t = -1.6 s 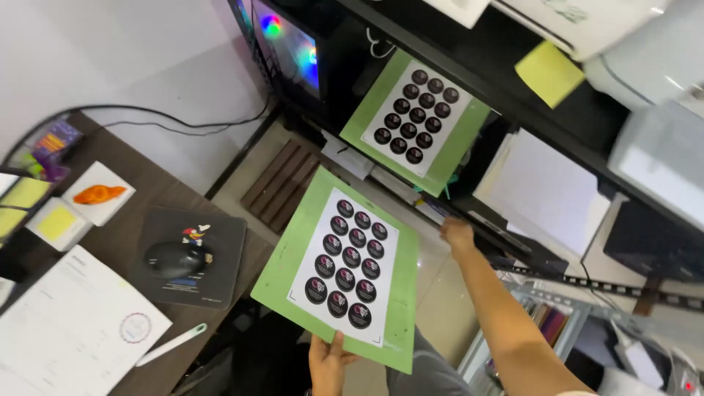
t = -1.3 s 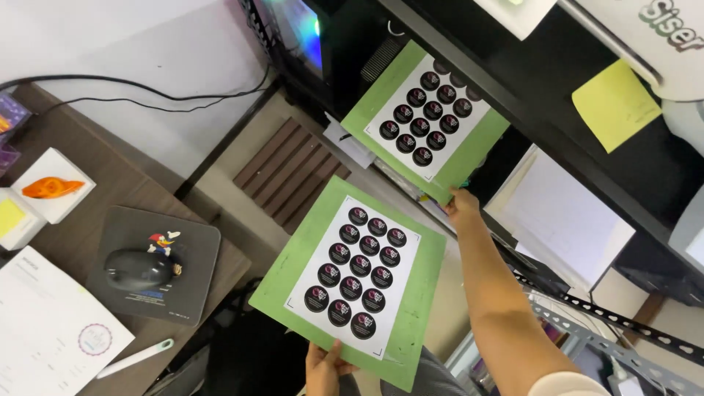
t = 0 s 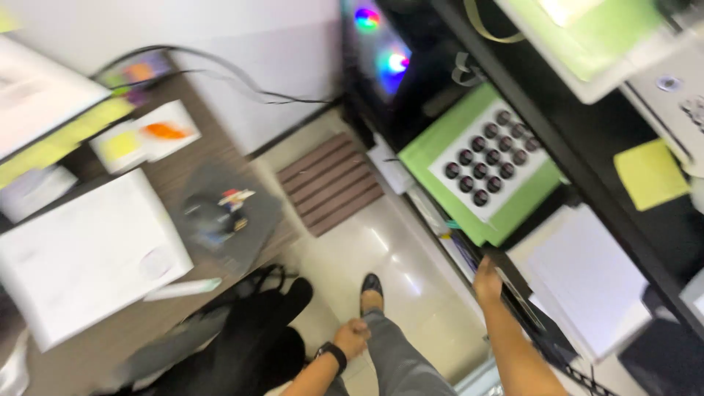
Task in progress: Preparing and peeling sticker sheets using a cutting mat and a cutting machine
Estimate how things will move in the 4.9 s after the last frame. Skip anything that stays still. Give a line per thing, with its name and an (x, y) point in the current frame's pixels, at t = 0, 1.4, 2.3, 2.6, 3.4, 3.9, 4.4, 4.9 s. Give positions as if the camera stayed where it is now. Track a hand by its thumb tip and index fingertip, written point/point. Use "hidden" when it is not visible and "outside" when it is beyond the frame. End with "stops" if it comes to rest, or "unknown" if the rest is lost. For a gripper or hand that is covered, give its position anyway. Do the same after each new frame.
white invoice with round logo: (93, 255) (93, 255) (94, 291) (92, 315) outside outside outside outside
left hand: (371, 329)/(369, 325) outside outside outside outside outside outside outside
right hand: (485, 263)/(480, 263) (100, 300)/(111, 295) (107, 345)/(119, 319) (105, 374)/(112, 340) outside outside outside outside

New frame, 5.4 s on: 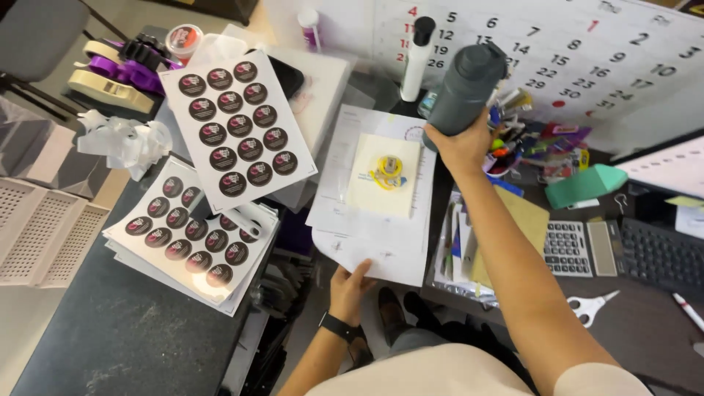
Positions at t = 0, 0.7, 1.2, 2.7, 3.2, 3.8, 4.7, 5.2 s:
white invoice with round logo: (372, 255) (352, 260) (350, 261) (375, 265) hidden hidden hidden hidden
papers with cream card and yellow tape on top: (376, 178) (376, 178) (373, 188) (377, 203) (383, 198) stops
dark gray water bottle: (464, 93) (485, 68) stops
white lotion bottle with black cap: (417, 61) (417, 61) (417, 61) (417, 61) (417, 61) (414, 59) (429, 81) (429, 81)
small clear bottle with green cap: (429, 102) (429, 102) (429, 102) (436, 95) (426, 97) (430, 121) (361, 228) (303, 348)
left hand: (366, 262)/(362, 255) (351, 268)/(349, 255) (347, 256)/(338, 247) (372, 240)/(363, 244) (378, 278)/(362, 292) (423, 75)/(407, 56) (346, 224)/(350, 215) (257, 342)/(278, 333)
right hand: (428, 125)/(475, 101) (450, 103)/(490, 86) (381, 123)/(374, 111) (420, 124)/(424, 101) (413, 126)/(425, 110) (434, 134)/(441, 125) (364, 245)/(340, 204) (321, 359)/(277, 362)

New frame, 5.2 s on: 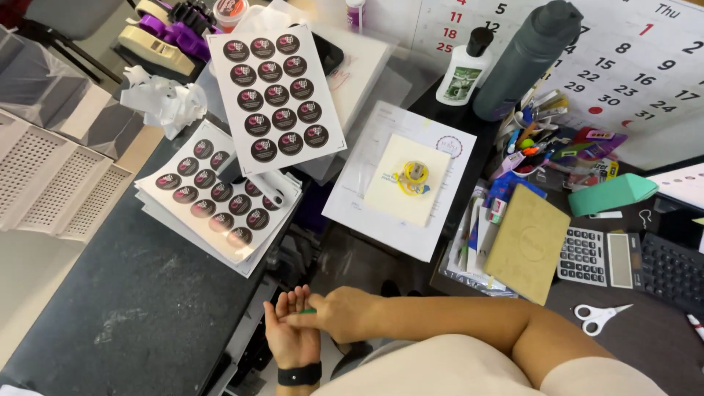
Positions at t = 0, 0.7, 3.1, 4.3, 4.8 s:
small clear bottle with green cap: (309, 314) (354, 239) hidden hidden hidden
left hand: (265, 304)/(286, 298) (283, 298)/(302, 296) (176, 395)/(169, 384) outside outside
right hand: (325, 326)/(283, 323) (350, 255)/(347, 233) outside outside outside

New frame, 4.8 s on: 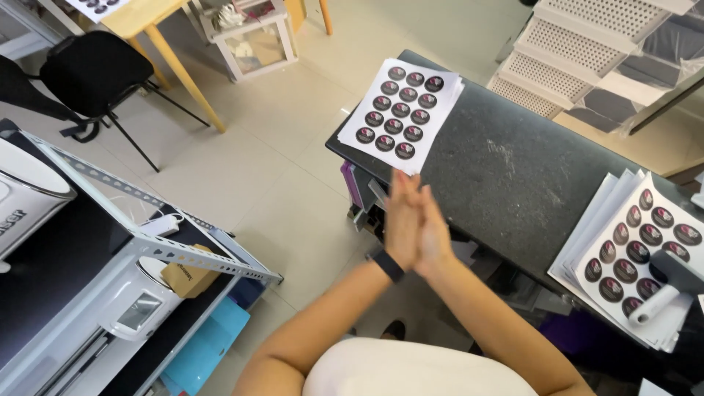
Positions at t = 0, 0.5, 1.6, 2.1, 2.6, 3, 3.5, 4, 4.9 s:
left hand: (420, 192)/(404, 166) (413, 193)/(434, 224) (428, 205)/(428, 195) (422, 240)/(423, 226) (431, 264)/(420, 249) (470, 297)/(447, 291) (506, 320)/(514, 291) (458, 296)/(469, 247) (461, 253)/(457, 261)
right hand: (421, 186)/(400, 174) (405, 186)/(382, 172) (409, 210)/(409, 182) (426, 234)/(415, 213) (407, 251)/(395, 256) (422, 247)/(410, 269) (446, 221)/(422, 234) (446, 242)/(413, 246) (431, 244)/(419, 253)

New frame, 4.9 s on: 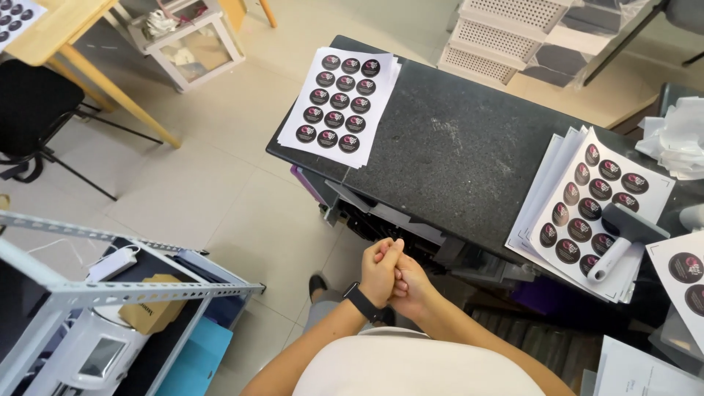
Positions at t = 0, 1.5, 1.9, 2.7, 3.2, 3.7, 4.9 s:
stack of round black sticker sheets: (340, 103) (345, 110) (345, 109) (341, 117) stops
left hand: (414, 252)/(411, 262) (311, 117)/(295, 96) (351, 100)/(350, 67) (370, 98)/(366, 78) (369, 99)/(367, 83) (362, 92)/(360, 86) (315, 93)/(301, 82)
right hand: (387, 245)/(375, 257) (389, 105)/(397, 97) (387, 81)/(393, 80) (388, 71)/(388, 57) (387, 73)/(390, 73) (385, 65)/(392, 54) (379, 33)/(372, 67)

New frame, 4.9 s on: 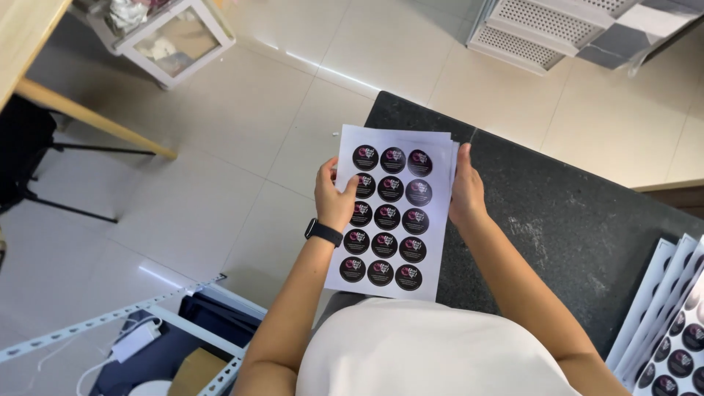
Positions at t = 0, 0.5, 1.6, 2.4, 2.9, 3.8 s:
stack of round black sticker sheets: (389, 213) (462, 198) (381, 198) hidden hidden hidden
left hand: (356, 177)/(336, 160) (372, 197)/(373, 181) (347, 207)/(332, 170) outside outside outside
right hand: (461, 143)/(436, 160) (528, 194)/(529, 187) (450, 283)/(454, 264) outside outside outside

